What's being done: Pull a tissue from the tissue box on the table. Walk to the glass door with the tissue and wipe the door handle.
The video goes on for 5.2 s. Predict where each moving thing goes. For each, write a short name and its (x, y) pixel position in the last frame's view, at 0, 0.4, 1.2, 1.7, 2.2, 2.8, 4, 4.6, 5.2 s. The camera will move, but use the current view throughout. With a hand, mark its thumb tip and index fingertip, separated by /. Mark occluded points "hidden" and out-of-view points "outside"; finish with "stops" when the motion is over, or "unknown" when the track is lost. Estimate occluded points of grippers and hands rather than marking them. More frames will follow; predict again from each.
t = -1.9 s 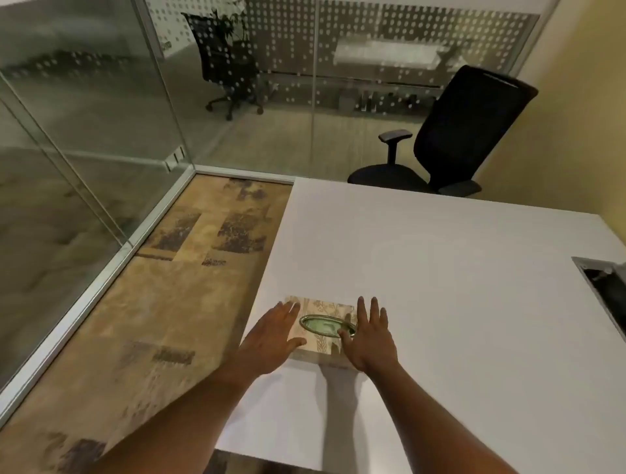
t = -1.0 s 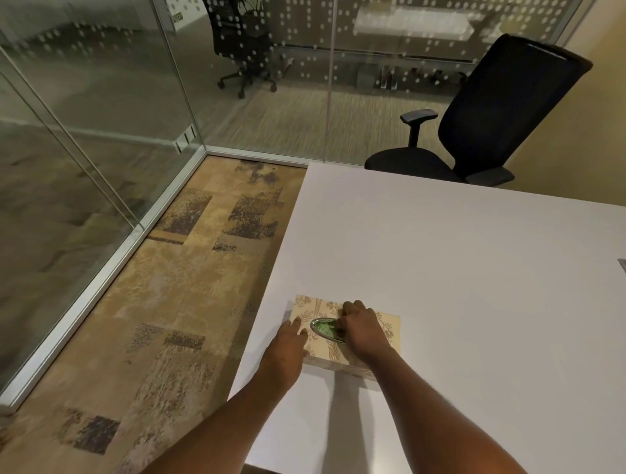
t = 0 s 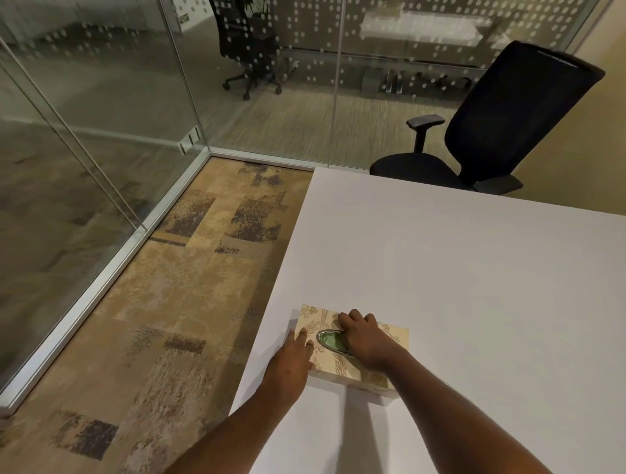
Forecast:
white paper tissue: hidden (354, 335) (336, 322) (326, 309) (311, 307) (147, 332) outside outside outside
left hand: (305, 357)/(308, 333) (311, 360)/(309, 340) (324, 314)/(330, 310) (316, 304)/(324, 290) (295, 310)/(308, 293) (124, 314)/(132, 323) outside outside outside
right hand: (346, 341)/(343, 331) (379, 326)/(367, 326) (351, 303)/(348, 303) (340, 304)/(347, 308) (323, 311)/(329, 311) (135, 326)/(162, 300) outside outside outside

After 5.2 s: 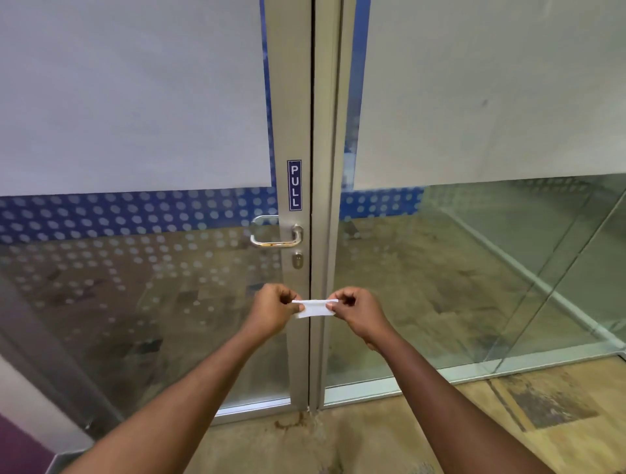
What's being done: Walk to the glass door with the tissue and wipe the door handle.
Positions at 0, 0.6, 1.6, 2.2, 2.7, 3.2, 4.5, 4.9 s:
white paper tissue: (315, 308) (277, 259) (294, 226) (290, 235) (286, 235) (282, 235) (252, 233) (252, 236)
left hand: (304, 308)/(301, 307) (257, 252)/(260, 249) (207, 175)/(192, 145) (209, 181)/(195, 150) stops
right hand: (328, 305)/(326, 303) (288, 264)/(282, 254) (301, 235)/(296, 231) (302, 246)/(291, 235) (296, 248)/(292, 247) (291, 251)/(284, 246) (261, 264)/(254, 244) (260, 266)/(248, 248)

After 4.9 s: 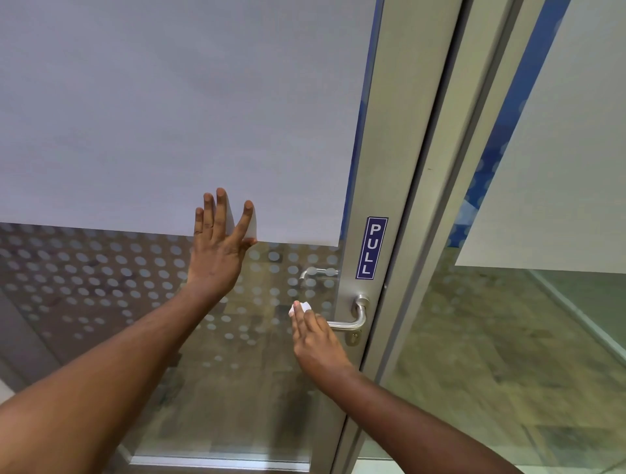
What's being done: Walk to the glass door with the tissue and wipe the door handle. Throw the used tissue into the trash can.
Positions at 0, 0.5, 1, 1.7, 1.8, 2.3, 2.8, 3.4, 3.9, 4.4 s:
white paper tissue: (300, 309) (312, 320) (333, 325) (355, 314) (356, 312) (346, 317) (326, 314) (296, 305) (273, 308) (265, 316)
left hand: (251, 236)/(243, 199) (251, 238)/(245, 200) (251, 236)/(244, 200) (249, 239)/(243, 201) (250, 239)/(243, 201) (249, 250)/(246, 205) (235, 249)/(246, 206) (233, 255)/(244, 210) (245, 285)/(248, 273) (247, 309)/(255, 308)
right hand: (306, 356)/(293, 326) (327, 337)/(309, 324) (349, 337)/(333, 325) (380, 327)/(358, 309) (381, 326)/(358, 310) (370, 334)/(348, 321) (349, 334)/(326, 321) (309, 344)/(295, 323) (277, 305)/(264, 293) (268, 325)/(257, 306)

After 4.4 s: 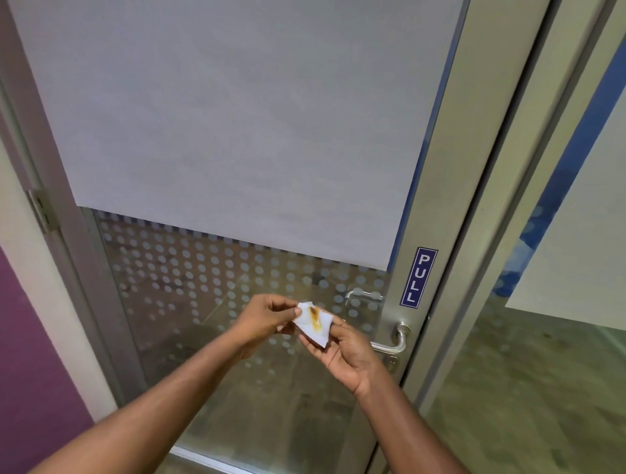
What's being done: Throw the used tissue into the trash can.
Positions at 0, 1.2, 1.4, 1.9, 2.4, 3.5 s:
white paper tissue: (313, 323) (243, 334) (215, 328) (148, 310) (60, 355) outside
left hand: (299, 312)/(305, 313) (237, 344)/(232, 335) (206, 337)/(208, 330) (139, 309)/(131, 301) (42, 356)/(34, 358) outside
right hand: (316, 330)/(308, 310) (254, 326)/(250, 322) (219, 323)/(212, 322) (149, 312)/(142, 304) (62, 355)/(55, 355) outside

